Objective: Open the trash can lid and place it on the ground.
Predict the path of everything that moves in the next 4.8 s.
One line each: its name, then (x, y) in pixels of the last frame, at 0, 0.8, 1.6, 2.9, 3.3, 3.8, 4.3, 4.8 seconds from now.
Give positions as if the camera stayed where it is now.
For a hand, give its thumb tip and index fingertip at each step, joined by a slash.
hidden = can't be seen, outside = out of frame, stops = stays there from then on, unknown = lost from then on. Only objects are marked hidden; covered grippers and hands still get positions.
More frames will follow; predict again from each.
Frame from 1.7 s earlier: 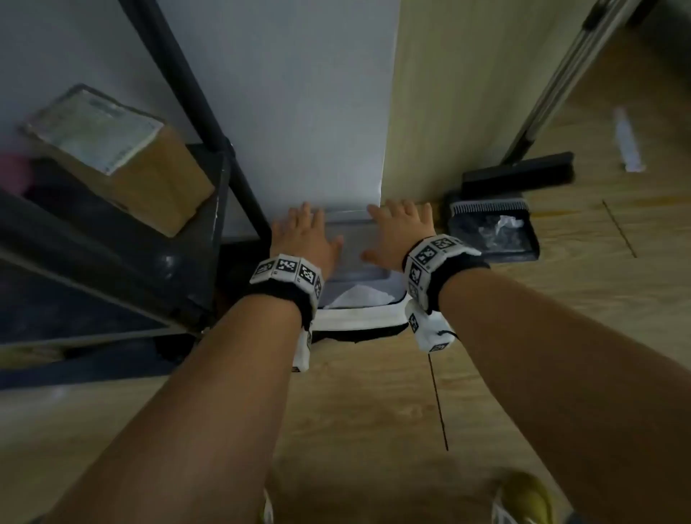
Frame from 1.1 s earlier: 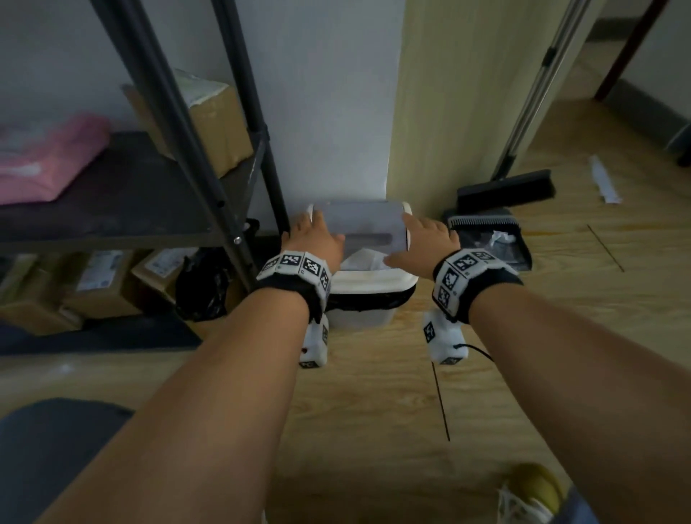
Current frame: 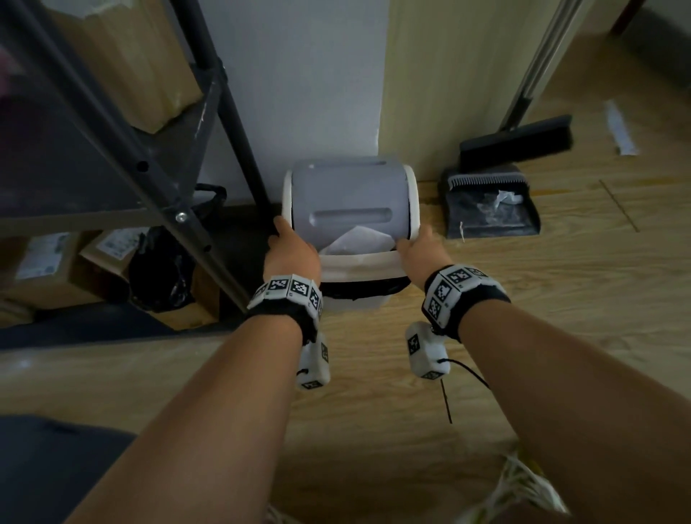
gray swing lid with white rim: (351, 214) (359, 273) (356, 262) (390, 212) (515, 213) (591, 239) (528, 283) (516, 302)
left hand: (300, 242)/(276, 220) (300, 296)/(284, 300) (300, 292)/(287, 289) (318, 243)/(299, 219) (414, 235)/(396, 227) (500, 245)/(485, 246) (468, 295)/(454, 277) (473, 308)/(461, 279)
right hand: (403, 240)/(413, 239) (413, 281)/(430, 274) (404, 282)/(418, 272) (455, 233)/(453, 216) (562, 239)/(560, 229) (626, 285)/(621, 279) (570, 322)/(563, 320) (549, 326)/(549, 327)

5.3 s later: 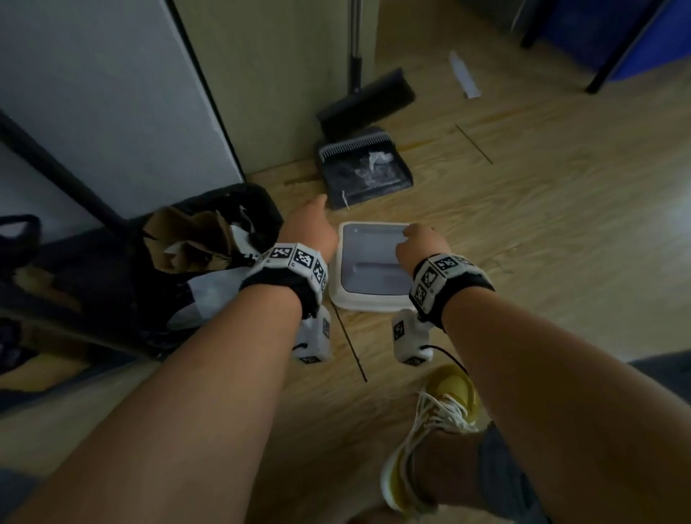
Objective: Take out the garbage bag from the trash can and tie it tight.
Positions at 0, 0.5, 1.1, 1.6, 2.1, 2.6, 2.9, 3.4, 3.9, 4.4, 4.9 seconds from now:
black garbage bag: (200, 265) (200, 265) (202, 268) (191, 274) (182, 274) (177, 272) (172, 274) (159, 282) (168, 276) (198, 254) (206, 248)
left hand: (321, 218)/(319, 188) (250, 277)/(254, 261) (267, 288)/(269, 289) (260, 291)/(273, 291) (239, 305)/(228, 323) (167, 294)/(171, 292) (169, 281)/(172, 279) (84, 285)/(93, 278) (77, 237)/(73, 226) (117, 266)/(106, 266) (122, 240)/(123, 251)
right hand: (407, 246)/(407, 233) (330, 265)/(328, 257) (306, 279)/(311, 281) (307, 258)/(314, 272) (272, 231)/(270, 235) (251, 230)/(248, 201) (203, 262)/(185, 253) (211, 245)/(199, 239) (201, 219)/(219, 244) (258, 194)/(276, 199) (267, 194)/(275, 203)

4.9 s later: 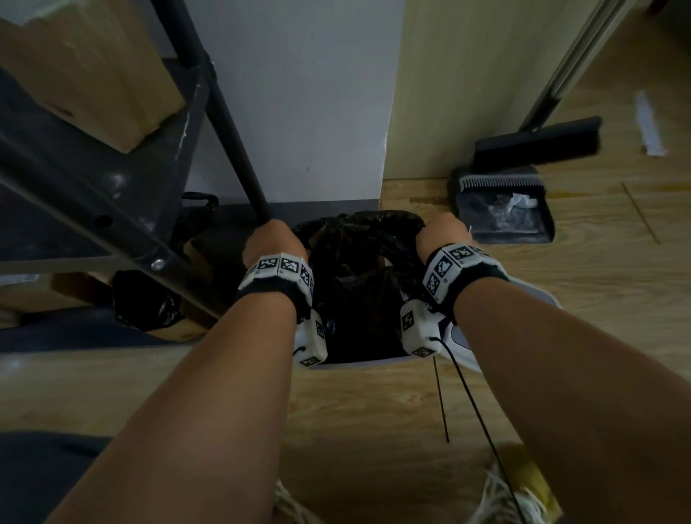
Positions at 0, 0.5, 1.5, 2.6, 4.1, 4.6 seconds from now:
black garbage bag: (362, 281) (358, 277) (358, 267) (377, 300) (363, 310) (338, 298)
left hand: (281, 242)/(276, 249) (291, 233)/(293, 231) (295, 220)/(298, 216) (309, 352)/(306, 357) (351, 341)/(340, 362) (264, 323)/(251, 318)
right hand: (427, 235)/(429, 244) (418, 220)/(417, 218) (418, 212)/(421, 215) (473, 325)/(489, 311) (431, 314)/(428, 287) (342, 338)/(362, 296)

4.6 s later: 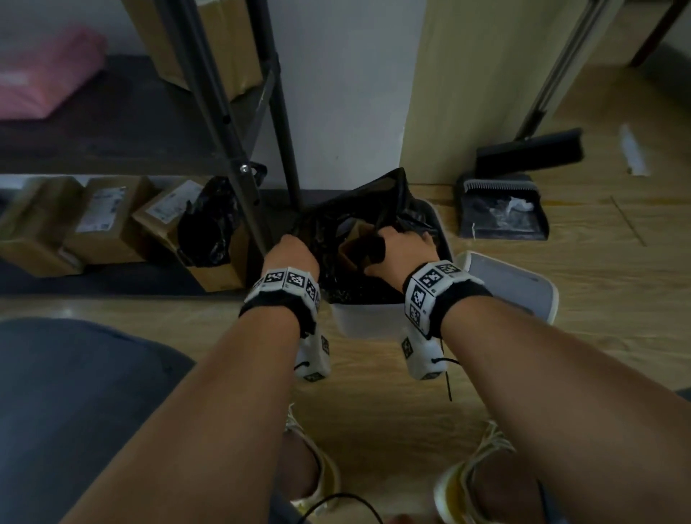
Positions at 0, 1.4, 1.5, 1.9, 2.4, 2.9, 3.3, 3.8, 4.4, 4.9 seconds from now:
black garbage bag: (362, 238) (401, 238) (402, 241) (418, 239) (429, 241) (418, 247) (421, 248) (416, 250) (406, 250) (406, 250)
left hand: (301, 254)/(289, 254) (384, 134)/(391, 134) (386, 149)/(394, 132) (429, 183)/(430, 144) (448, 169)/(442, 187) (426, 164)/(429, 182) (427, 167)/(433, 189) (413, 184)/(425, 191) (406, 214)/(415, 200) (405, 198)/(408, 189)
right hand: (364, 266)/(381, 238) (471, 128)/(458, 122) (466, 127)/(451, 122) (450, 128)/(435, 124) (463, 130)/(441, 121) (437, 171)/(428, 169) (439, 175)/(438, 184) (423, 213)/(443, 224) (422, 194)/(407, 187) (415, 201)/(404, 201)

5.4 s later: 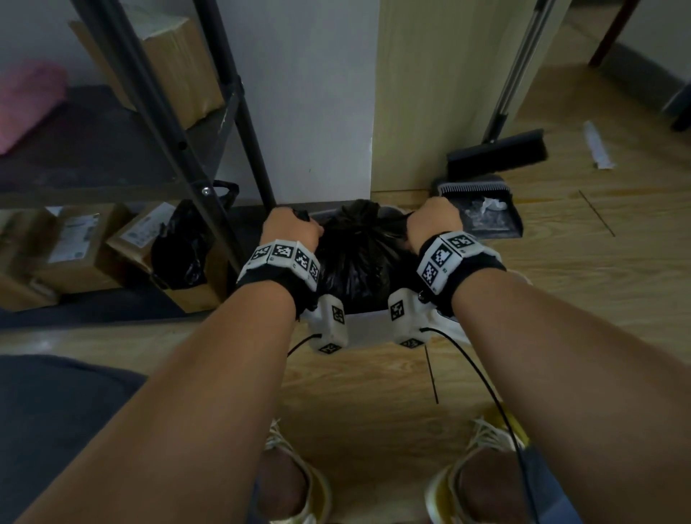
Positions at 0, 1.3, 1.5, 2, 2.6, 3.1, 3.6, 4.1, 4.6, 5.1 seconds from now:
black garbage bag: (363, 257) (360, 267) (363, 265) (361, 265) (363, 266) (375, 263) (375, 261) (389, 262) (386, 265) (381, 264)
left hand: (318, 222)/(310, 230) (346, 253)/(332, 257) (343, 245)/(328, 253) (307, 242)/(301, 241) (329, 225)/(311, 230) (358, 236)/(344, 226) (355, 235)/(349, 239) (364, 216)/(360, 221) (372, 225)/(364, 238) (368, 225)/(355, 240)
right hand: (421, 212)/(420, 220) (389, 229)/(390, 221) (393, 231)/(396, 225) (407, 245)/(409, 244) (413, 230)/(411, 233) (396, 210)/(384, 208) (390, 210)/(376, 206) (391, 201)/(379, 204) (400, 211)/(388, 212) (419, 226)/(416, 231)

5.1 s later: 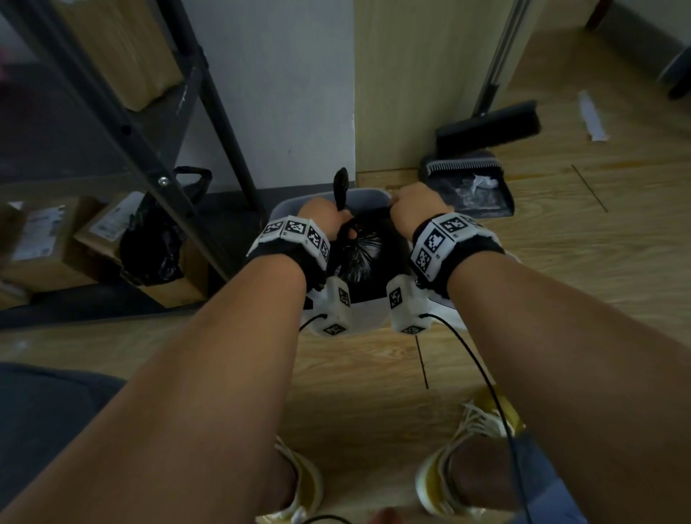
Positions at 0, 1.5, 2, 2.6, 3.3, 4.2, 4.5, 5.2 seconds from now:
black garbage bag: (365, 252) (353, 258) (349, 260) (342, 257) (333, 258) (330, 214) (366, 111) (411, 110)
left hand: (349, 211)/(337, 228) (332, 220)/(334, 216) (335, 218)/(328, 230) (313, 225)/(314, 237) (307, 246)/(311, 240) (285, 133)/(279, 132) outside/(303, 14) (383, 80)/(373, 81)
right hand: (403, 211)/(401, 215) (359, 226)/(352, 229) (351, 221)/(345, 229) (369, 230)/(373, 225) (347, 247)/(341, 239) (364, 131)/(353, 125) outside (455, 48)/(448, 53)

